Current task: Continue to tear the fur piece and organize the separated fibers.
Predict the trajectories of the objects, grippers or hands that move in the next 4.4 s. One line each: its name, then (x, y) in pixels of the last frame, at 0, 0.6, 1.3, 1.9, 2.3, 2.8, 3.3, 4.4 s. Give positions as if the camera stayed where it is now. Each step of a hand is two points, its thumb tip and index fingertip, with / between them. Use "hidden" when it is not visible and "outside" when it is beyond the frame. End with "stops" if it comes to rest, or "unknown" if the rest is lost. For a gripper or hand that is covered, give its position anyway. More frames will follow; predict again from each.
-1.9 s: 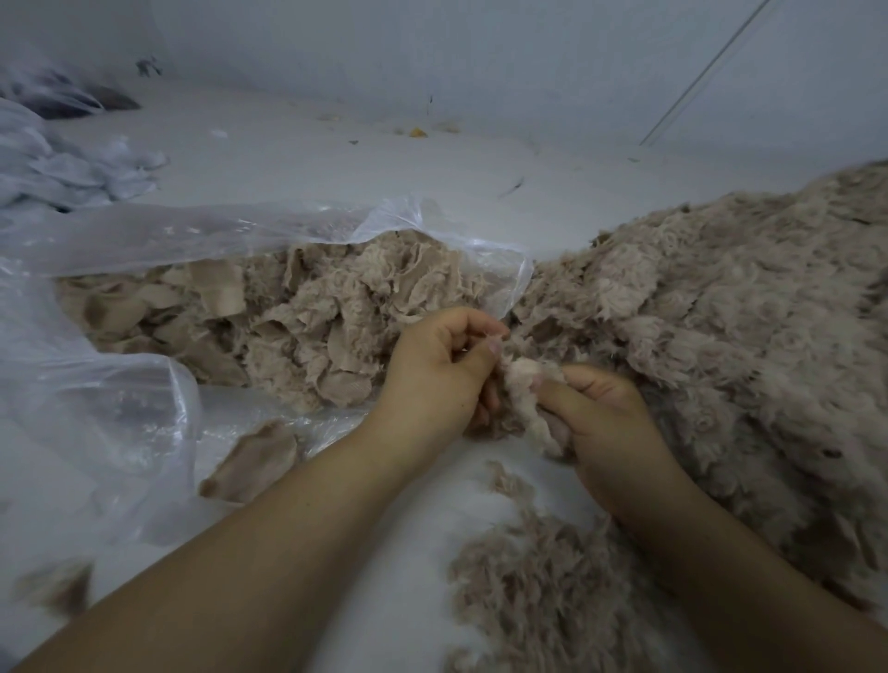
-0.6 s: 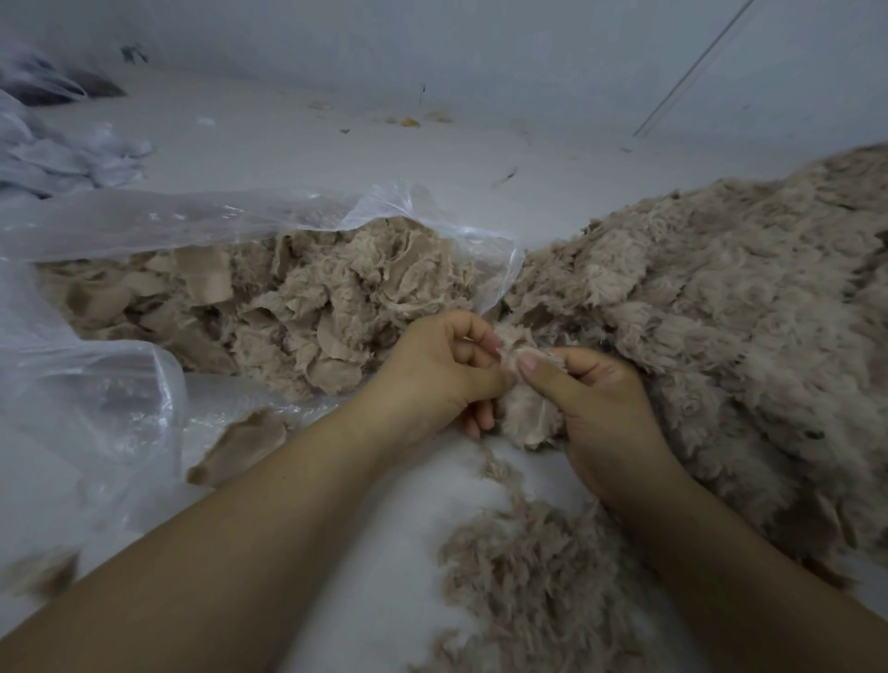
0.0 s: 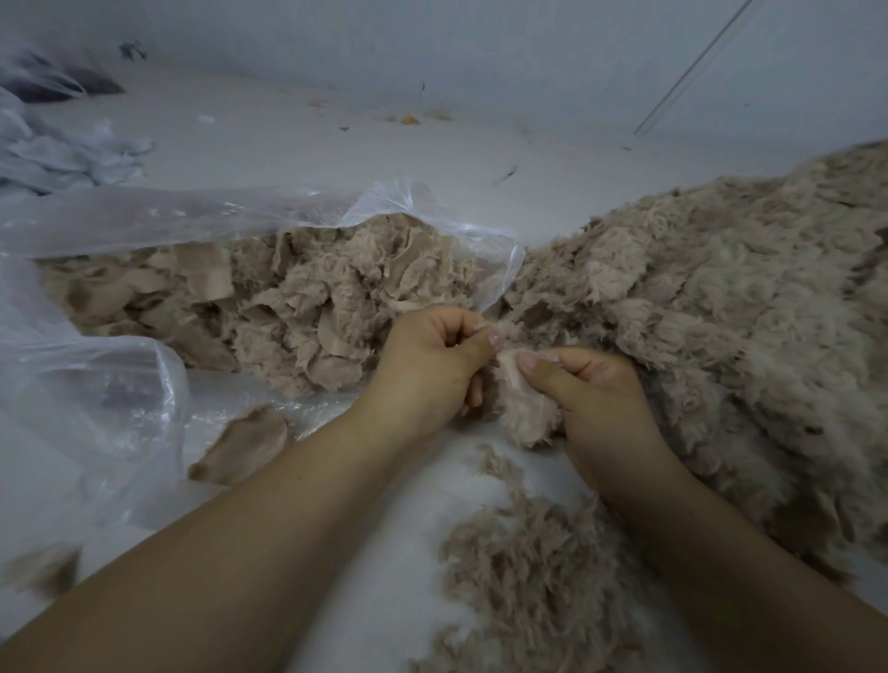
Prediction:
small beige fur piece: (523, 395) (532, 377) (522, 364) (519, 338) (366, 247) hidden hidden hidden
small beige fur piece: hidden hidden hidden hidden (487, 382) (487, 382) (500, 382) (513, 346)
left hand: (493, 330)/(491, 354) (497, 450)/(522, 454) (497, 347)/(501, 365) (501, 334)/(492, 350) (355, 310)/(372, 288) (402, 343)/(406, 325) (539, 410)/(519, 365) (499, 327)/(515, 326)
right hand: (523, 352)/(504, 368) (537, 341)/(539, 387) (549, 327)/(516, 356) (532, 336)/(532, 387) (543, 339)/(521, 369) (543, 335)/(519, 367) (540, 334)/(517, 360) (551, 329)/(540, 349)

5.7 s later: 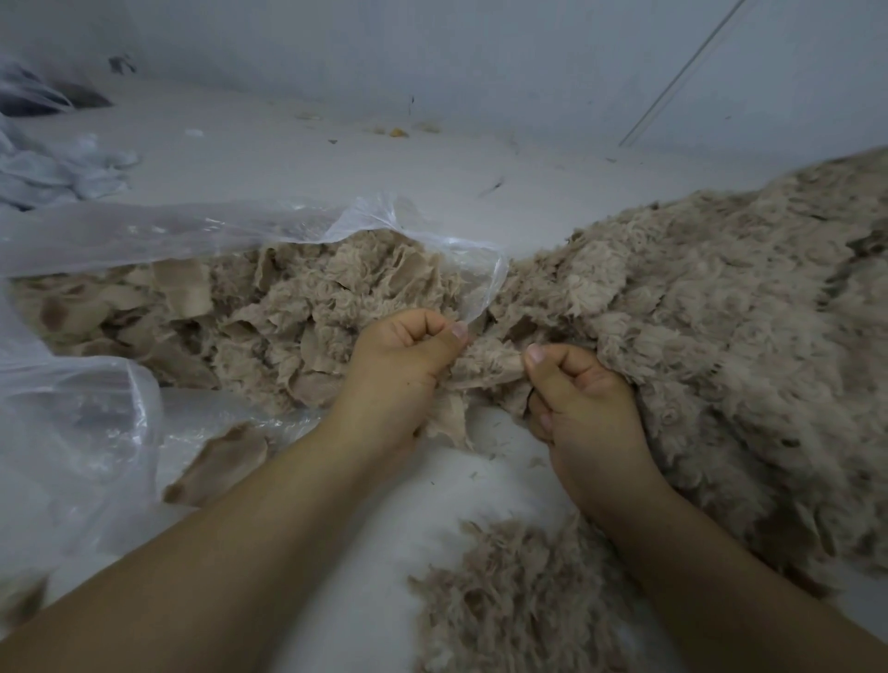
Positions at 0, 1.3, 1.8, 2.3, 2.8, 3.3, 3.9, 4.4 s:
oval beige fur piece: (447, 416) (509, 528) stops
small beige fur piece: (486, 364) (497, 365) (514, 351) (510, 361) (507, 373) (513, 380) (439, 314) hidden
left hand: (463, 325)/(466, 344) (490, 356)/(481, 364) (525, 374)/(496, 392) (496, 489)/(463, 501) (500, 366)/(482, 383) (502, 379)/(489, 398) (407, 317)/(416, 316) (411, 336)/(421, 344)
right hand: (531, 345)/(522, 363) (527, 343)/(513, 376) (527, 344)/(520, 394) (521, 345)/(517, 397) (513, 356)/(495, 391) (528, 344)/(506, 365) (524, 350)/(511, 375) (519, 364)/(512, 367)

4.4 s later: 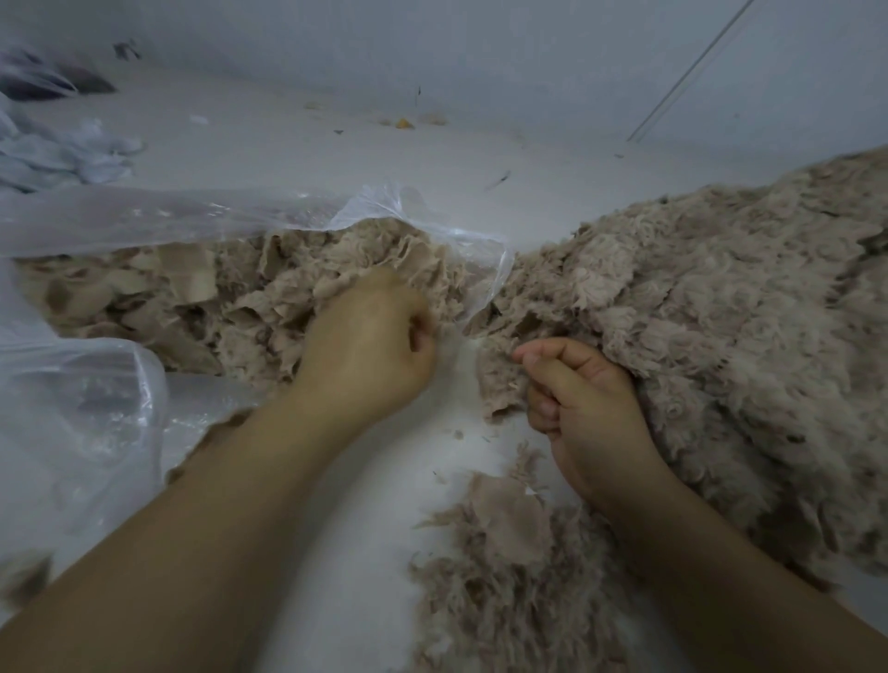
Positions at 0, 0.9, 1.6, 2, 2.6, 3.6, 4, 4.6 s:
small beige fur piece: (499, 377) (507, 373) (500, 379) (524, 381) (504, 360) (502, 353) (443, 329) (362, 296)
small beige fur piece: hidden hidden hidden hidden hidden hidden (498, 379) (516, 385)
left hand: (415, 326)/(425, 335) (498, 359)/(478, 352) (477, 340)/(476, 350) (450, 323)/(450, 339) (504, 357)/(495, 373) (495, 351)/(483, 329) (352, 313)/(347, 330) (512, 384)/(506, 380)
right hand: (523, 357)/(516, 359) (534, 333)/(520, 391) (511, 361)/(504, 387) (525, 348)/(531, 384) (525, 336)/(502, 363) (513, 356)/(514, 378) (528, 348)/(507, 362) (538, 340)/(515, 349)

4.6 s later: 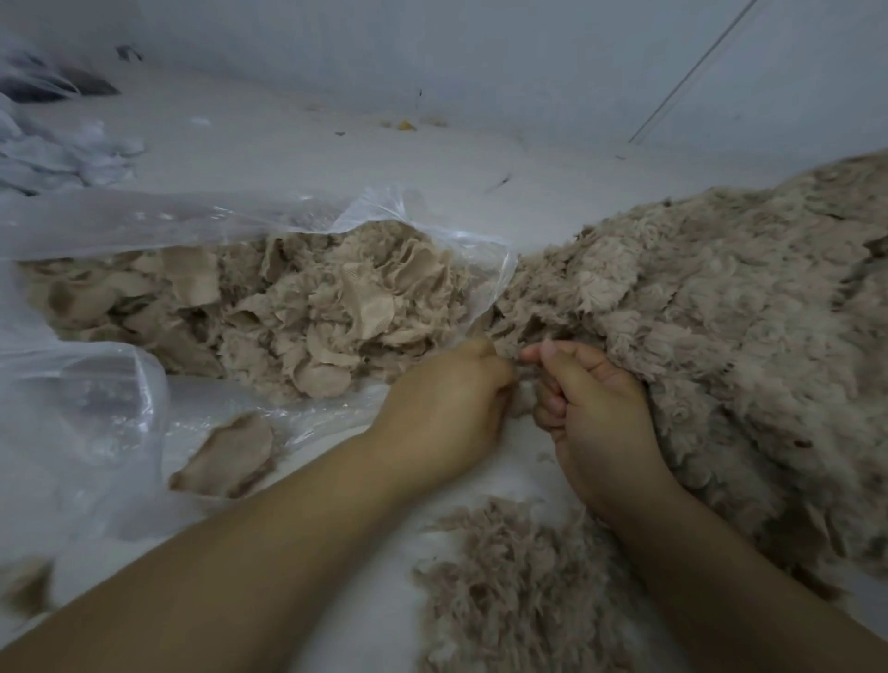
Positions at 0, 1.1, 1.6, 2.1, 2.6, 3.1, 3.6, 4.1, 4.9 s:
small beige fur piece: (519, 389) (488, 393) (507, 361) (490, 342) (486, 336) (458, 311) hidden hidden hidden
left hand: (515, 387)/(509, 383) (493, 334)/(492, 360) (533, 442)/(483, 471) (491, 350)/(504, 350) (482, 332)/(489, 342) (444, 316)/(446, 326) (351, 332)/(356, 336) (496, 373)/(528, 369) (532, 329)/(523, 334)
right hand: (542, 344)/(519, 353) (508, 372)/(497, 381) (533, 347)/(521, 357) (538, 336)/(525, 372) (537, 337)/(520, 379) (511, 364)/(517, 396) (510, 365)/(500, 390) (560, 331)/(522, 358) (585, 318)/(544, 299)

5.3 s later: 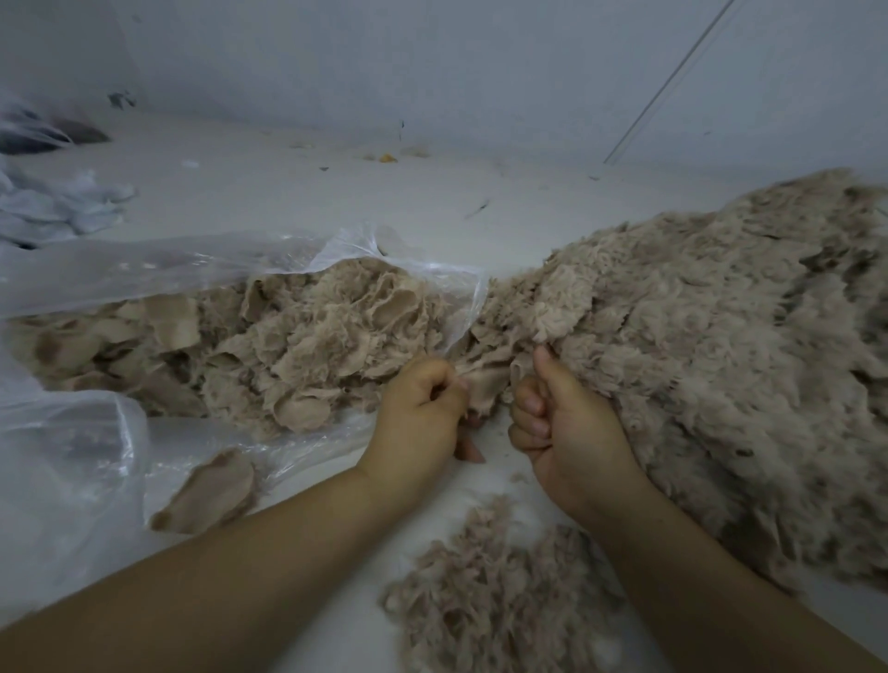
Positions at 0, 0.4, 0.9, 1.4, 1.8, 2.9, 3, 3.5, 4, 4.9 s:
small beige fur piece: (484, 384) (483, 373) (478, 372) (492, 372) (484, 370) (462, 366) (475, 368) (511, 398) (512, 387) (491, 396)
left hand: (459, 375)/(452, 409) (465, 374)/(461, 383) (449, 367)/(438, 384) (499, 369)/(474, 370) (468, 388)/(482, 393) (454, 379)/(455, 364) (467, 385)/(466, 373) (491, 394)/(488, 415) (456, 359)/(443, 402) (433, 339)/(440, 386)
right hand: (532, 348)/(534, 392) (522, 354)/(497, 347) (529, 350)/(529, 380) (525, 351)/(527, 385) (521, 354)/(528, 380) (485, 374)/(478, 388) (486, 378)/(487, 392) (494, 369)/(478, 387) (508, 352)/(500, 387) (499, 369)/(466, 380)

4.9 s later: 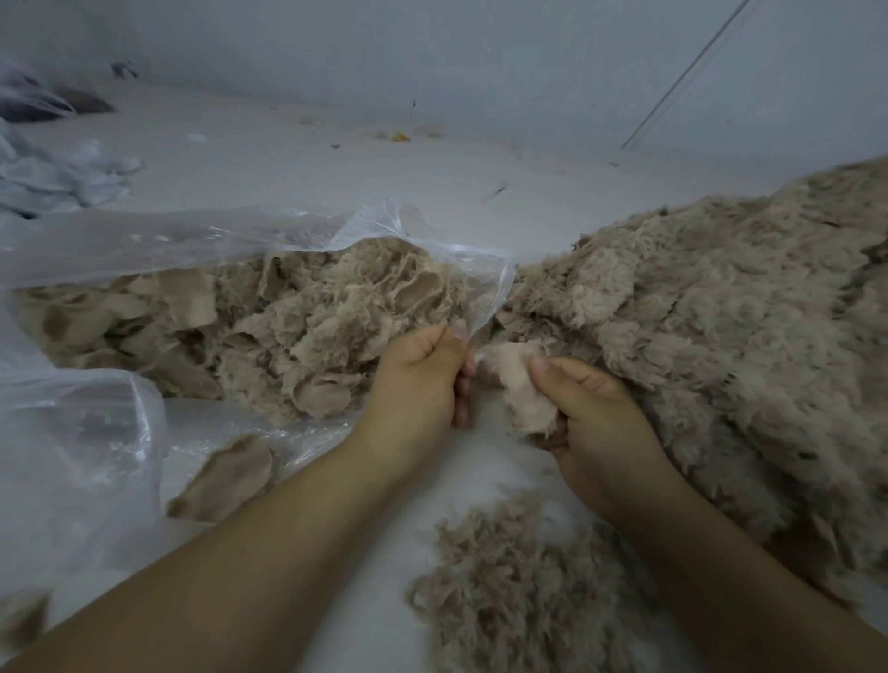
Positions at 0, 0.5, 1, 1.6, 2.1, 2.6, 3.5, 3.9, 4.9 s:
small beige fur piece: (522, 386) (521, 394) (480, 362) (430, 278) stops
small beige fur piece: hidden hidden (519, 364) (519, 364) (520, 372) (516, 372) (510, 379) (489, 358) (509, 388)
left hand: (462, 324)/(470, 373) (506, 362)/(496, 396) (462, 324)/(450, 351) (385, 327)/(383, 336) (507, 390)/(527, 381) (492, 346)/(499, 365) (506, 340)/(513, 373) (472, 322)/(494, 355) (514, 365)/(504, 322)
right hand: (533, 357)/(494, 368) (536, 347)/(497, 375) (533, 359)/(533, 384) (532, 358)/(528, 383) (563, 342)/(539, 372) (522, 359)/(517, 364) (523, 361)/(523, 392) (540, 353)/(539, 385) (532, 364)/(529, 387)

